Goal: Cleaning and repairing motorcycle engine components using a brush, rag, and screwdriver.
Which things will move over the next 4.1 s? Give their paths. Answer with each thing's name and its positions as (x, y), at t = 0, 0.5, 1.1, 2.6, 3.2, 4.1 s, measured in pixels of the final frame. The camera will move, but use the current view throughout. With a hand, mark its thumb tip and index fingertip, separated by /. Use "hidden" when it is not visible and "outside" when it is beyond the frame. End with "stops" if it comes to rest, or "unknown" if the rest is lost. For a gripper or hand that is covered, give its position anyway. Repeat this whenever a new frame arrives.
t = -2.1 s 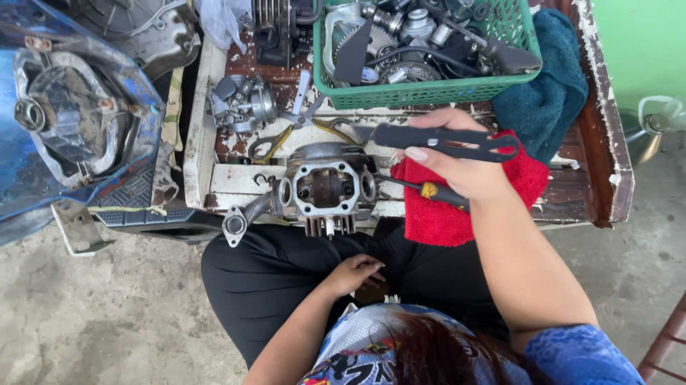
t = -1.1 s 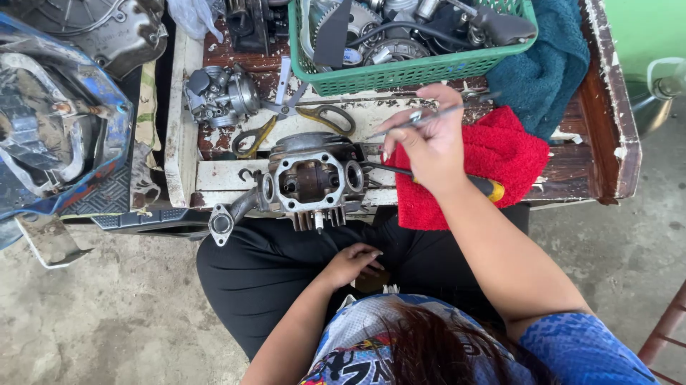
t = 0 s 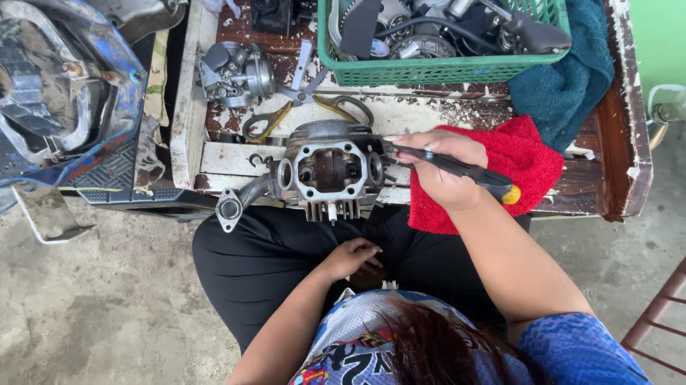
black utility knife: (445, 164) (441, 153) (449, 150) (407, 124) (463, 106) outside
left hand: (376, 248)/(376, 250) (376, 247)/(375, 248) (377, 246)/(376, 248) (353, 244)/(355, 245) (366, 246)/(368, 248) (359, 247)/(364, 247)
right hand: (412, 153)/(430, 151) (407, 147)/(430, 140) (416, 145)/(436, 136) (392, 131)/(407, 105) (454, 99)/(471, 91) outside

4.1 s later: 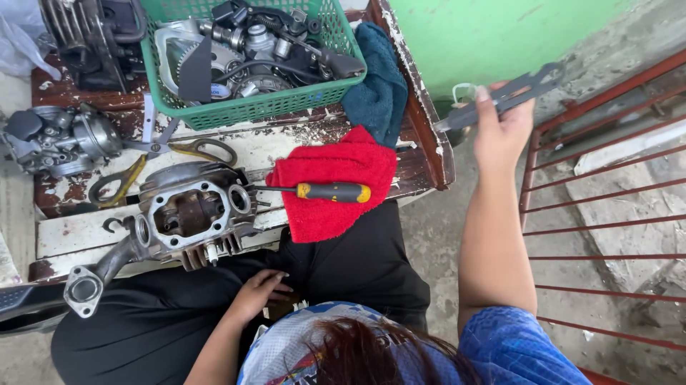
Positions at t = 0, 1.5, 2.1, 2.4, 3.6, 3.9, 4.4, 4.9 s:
black utility knife: (501, 98) (498, 124) (282, 162) (255, 151) (301, 142) (337, 118) (394, 125) (395, 129)
right hand: (484, 96)/(498, 88) (501, 112)/(506, 107) (252, 168)/(275, 153) (223, 166)/(239, 147) (280, 143)/(296, 130) (317, 112)/(330, 109) (397, 112)/(392, 114) (391, 119)/(391, 113)

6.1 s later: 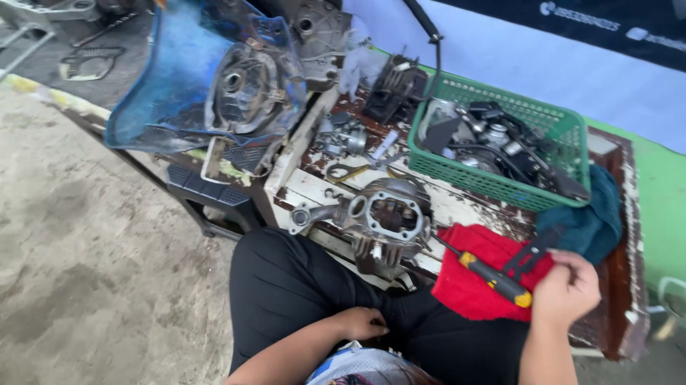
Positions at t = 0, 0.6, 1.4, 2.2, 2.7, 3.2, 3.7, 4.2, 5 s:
steel camshaft with bearings: (472, 121) (472, 121) hidden hidden (453, 117) (526, 110) (567, 239) (504, 318) (481, 318)
left hand: (382, 333)/(380, 327) (367, 330)/(366, 327) (371, 329)/(367, 328) (366, 326)/(363, 323) (366, 328)/(362, 325) (372, 321)/(370, 323) (410, 362)/(418, 355) (534, 361)/(547, 308) (519, 366)/(524, 303)
right hand: (564, 268)/(556, 259) (459, 134)/(466, 128) (447, 117)/(461, 125) (445, 116)/(460, 123) (442, 117)/(447, 114) (555, 100)/(553, 98) (618, 247)/(613, 228) (542, 287)/(519, 278) (471, 277)/(453, 270)

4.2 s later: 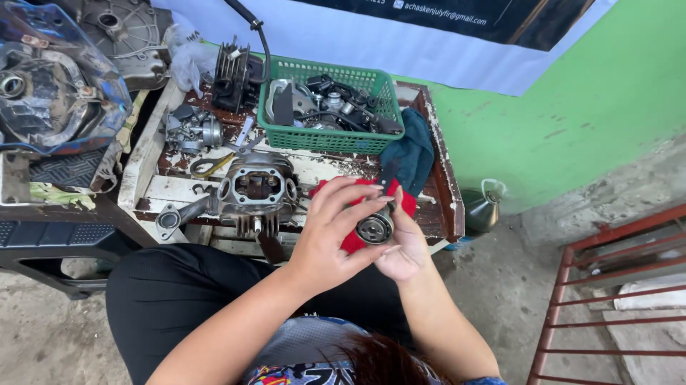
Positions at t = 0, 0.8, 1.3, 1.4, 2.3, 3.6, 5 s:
steel camshaft with bearings: (374, 227) (362, 238) (360, 257) (362, 260) (331, 82) (324, 106) (324, 106)
silver carburetor float bowl: (333, 102) (333, 102) (333, 102) (333, 102) hidden hidden (373, 74)
left hand: (395, 247)/(387, 199) (382, 254)/(372, 204) (368, 265)/(366, 226) (367, 268)/(367, 227) (293, 290)/(299, 283) (309, 317)/(308, 314) (301, 314)/(302, 312)
right hand: (404, 195)/(386, 194) (355, 211)/(339, 211) (356, 231)/(343, 230) (356, 236)/(343, 235) (337, 72)/(345, 78) (334, 102)/(350, 97) (372, 61)/(361, 69)

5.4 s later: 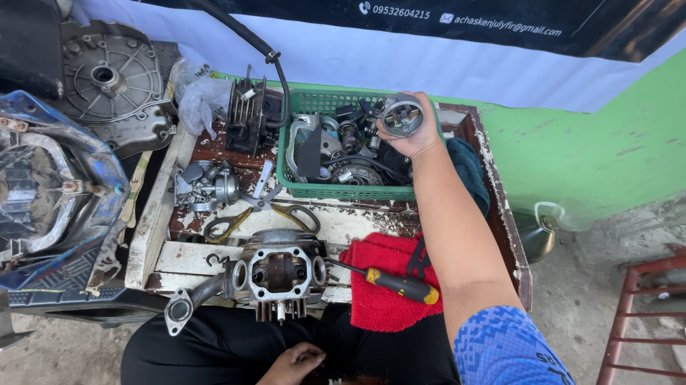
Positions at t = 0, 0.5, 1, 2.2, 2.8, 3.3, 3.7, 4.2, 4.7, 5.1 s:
black and yellow screwdriver: (391, 282) (391, 282) (391, 282) (391, 282) (372, 280) (464, 271) (553, 342) (509, 316) (481, 336) (482, 335)
silver carburetor float bowl: (402, 115) (408, 105) (437, 127) (382, 346) (314, 360) (340, 328) (382, 310) (389, 309) (381, 298) (380, 299)
left hand: (320, 361)/(321, 356) (321, 356)/(323, 353) (318, 361)/(320, 358) (370, 363)/(348, 315) (350, 350)/(335, 318) (373, 319)/(368, 294) (402, 304)/(391, 279) (411, 309)/(414, 279) (406, 299)/(404, 272) (407, 296)/(403, 273)
right hand: (411, 92)/(402, 99) (417, 97)/(405, 116) (427, 100)/(417, 116) (393, 343)/(420, 309) (381, 296)/(398, 272) (478, 294)/(509, 278) outside/(649, 347) (581, 318)/(601, 311) (550, 351)/(560, 358) (557, 346)/(558, 349)

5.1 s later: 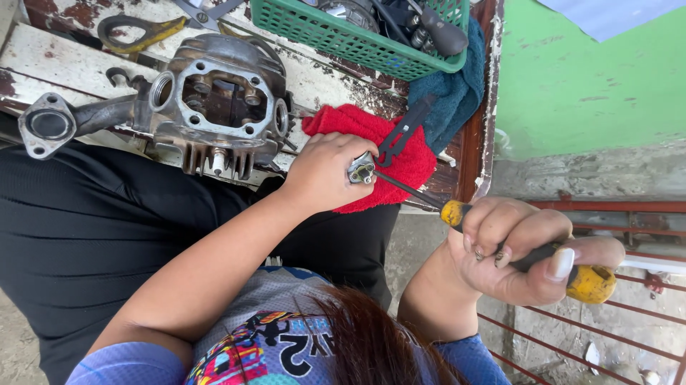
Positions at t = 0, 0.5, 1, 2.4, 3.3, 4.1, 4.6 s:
black and yellow screwdriver: (488, 232) (485, 225) (489, 157) (533, 100) (633, 149) (615, 142) (614, 176)
right hand: (567, 257)/(567, 260) (553, 241)/(571, 247) (540, 160)/(565, 170) (581, 153)/(559, 101) (585, 194)/(591, 166) (608, 166)/(586, 133) (618, 168)/(575, 168)

